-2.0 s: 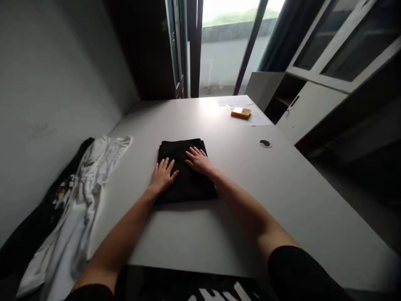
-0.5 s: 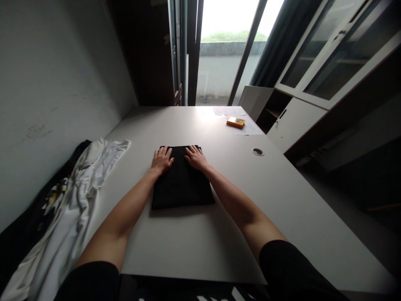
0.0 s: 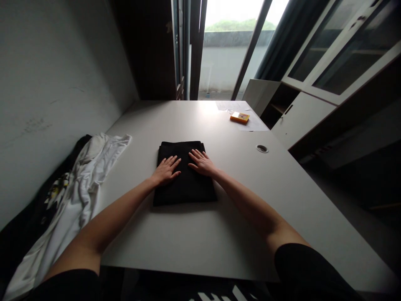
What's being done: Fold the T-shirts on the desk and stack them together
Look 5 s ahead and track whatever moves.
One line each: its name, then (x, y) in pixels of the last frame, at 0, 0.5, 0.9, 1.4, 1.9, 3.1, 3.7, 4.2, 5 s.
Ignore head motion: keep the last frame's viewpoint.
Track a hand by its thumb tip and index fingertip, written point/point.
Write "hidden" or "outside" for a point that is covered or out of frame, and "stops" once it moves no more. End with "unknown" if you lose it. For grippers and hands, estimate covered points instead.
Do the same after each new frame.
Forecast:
folded black T-shirt: (184, 173) (184, 173) (184, 173) (184, 173) (183, 174) (184, 168) (231, 154) (257, 152) (266, 152)
left hand: (179, 170)/(179, 159) (173, 181)/(169, 166) (169, 193)/(170, 175) (162, 195)/(164, 176) (184, 234)/(196, 215) (180, 194)/(187, 184) (166, 183)/(169, 176) stops
right hand: (190, 163)/(191, 152) (196, 169)/(200, 158) (194, 180)/(197, 165) (202, 177)/(207, 165) (206, 170)/(205, 165) (205, 166)/(200, 160) (252, 147)/(246, 141) (283, 153)/(278, 147) (258, 167)/(264, 161)

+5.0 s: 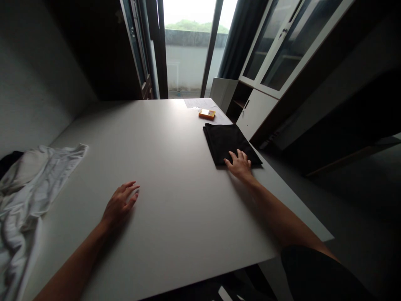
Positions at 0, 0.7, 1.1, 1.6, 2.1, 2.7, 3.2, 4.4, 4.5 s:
plain white T-shirt: (23, 219) (23, 219) (23, 219) outside (121, 221) (127, 214) (124, 200) (128, 220) (128, 219)
left hand: (136, 195)/(139, 188) (134, 195)/(137, 187) (71, 200)/(69, 193) (81, 196)/(85, 190) (159, 184)/(164, 182) (147, 178)/(144, 168) (145, 168)/(151, 168) (150, 178)/(152, 179) (150, 178)/(153, 180)
right hand: (226, 160)/(230, 153) (230, 163)/(233, 157) (217, 162)/(220, 154) (171, 167)/(170, 166) (172, 154)/(170, 155) (153, 162)/(152, 164) (155, 156)/(155, 159) (149, 161)/(151, 159) (151, 160)/(153, 160)

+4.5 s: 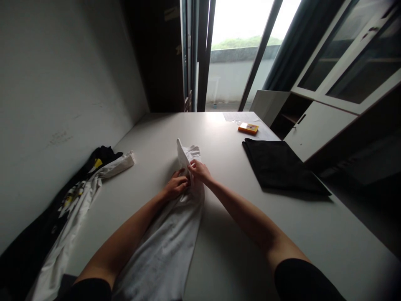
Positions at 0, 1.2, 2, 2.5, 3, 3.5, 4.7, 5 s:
plain white T-shirt: (175, 217) (174, 207) (171, 204) (174, 199) (189, 182) (190, 179) (192, 193) (189, 204)
left hand: (187, 184)/(189, 186) (153, 161)/(152, 161) (182, 164)/(181, 166) (168, 169)/(168, 162) (163, 167)/(163, 160) (171, 197)/(175, 195) (158, 246)/(158, 250) (135, 280)/(132, 278)
right hand: (189, 167)/(190, 167) (222, 152)/(222, 157) (183, 177)/(187, 168) (223, 150)/(222, 153) (256, 148)/(252, 149) (188, 193)/(186, 189) (232, 248)/(241, 254) (233, 239)/(226, 244)

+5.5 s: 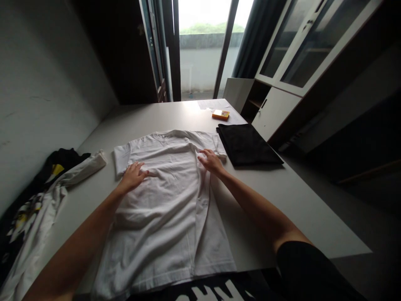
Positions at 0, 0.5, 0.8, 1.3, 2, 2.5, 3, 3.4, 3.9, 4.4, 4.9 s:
plain white T-shirt: (167, 196) (162, 188) (160, 181) (156, 173) (164, 173) stops
left hand: (148, 171)/(144, 165) (145, 161)/(140, 154) (143, 158)/(139, 152) (186, 202)/(187, 195) (205, 205)/(211, 209) (202, 211)/(207, 205) (201, 244)/(215, 224) (204, 253)/(220, 238) (215, 253)/(230, 235) (215, 250)/(229, 229) (216, 264)/(233, 239)
right hand: (199, 158)/(199, 153) (198, 154)/(198, 150) (201, 149)/(200, 147) (206, 147)/(206, 147) (210, 142)/(212, 135) (210, 143)/(211, 138) (214, 143)/(218, 138) (206, 145)/(204, 143) (208, 147)/(209, 142) (195, 155)/(196, 148) (192, 155)/(193, 148)

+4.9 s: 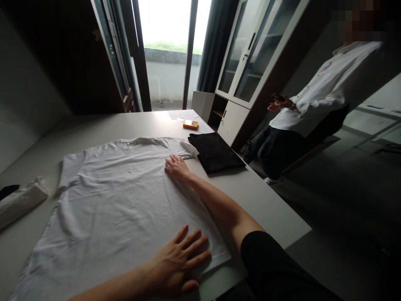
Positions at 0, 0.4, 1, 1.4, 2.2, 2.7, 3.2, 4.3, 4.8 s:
plain white T-shirt: (125, 201) (125, 201) (133, 207) (131, 197) (129, 191) (133, 189) (129, 186) (133, 184) (125, 184)
left hand: (200, 297)/(214, 258) (145, 194)/(145, 181) (114, 173)/(108, 166) (119, 166)/(115, 158) (120, 165)/(117, 157) (109, 160)/(101, 155) (110, 161)/(107, 155) (110, 159)/(107, 153) (66, 169)/(65, 168)
right hand: (165, 169)/(166, 161) (163, 172)/(163, 164) (162, 163)/(164, 156) (155, 159)/(155, 153) (152, 146)/(156, 141) (160, 147)/(162, 142) (145, 148)/(146, 143) (163, 144)/(165, 140) (187, 148)/(189, 145)

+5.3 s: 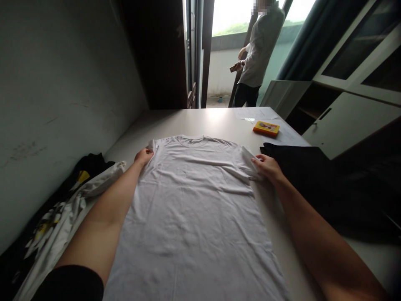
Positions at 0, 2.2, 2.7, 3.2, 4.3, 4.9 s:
plain white T-shirt: (194, 205) (189, 203) (187, 204) (186, 204) (177, 205) (165, 207)
left hand: (155, 152)/(151, 152) (131, 147)/(130, 144) (153, 158)/(151, 154) (187, 180)/(190, 172) outside outside
right hand: (252, 159)/(253, 159) (252, 160)/(253, 154) (265, 156)/(265, 151) (269, 157)/(269, 151) (227, 135)/(223, 132) (189, 137)/(188, 133)

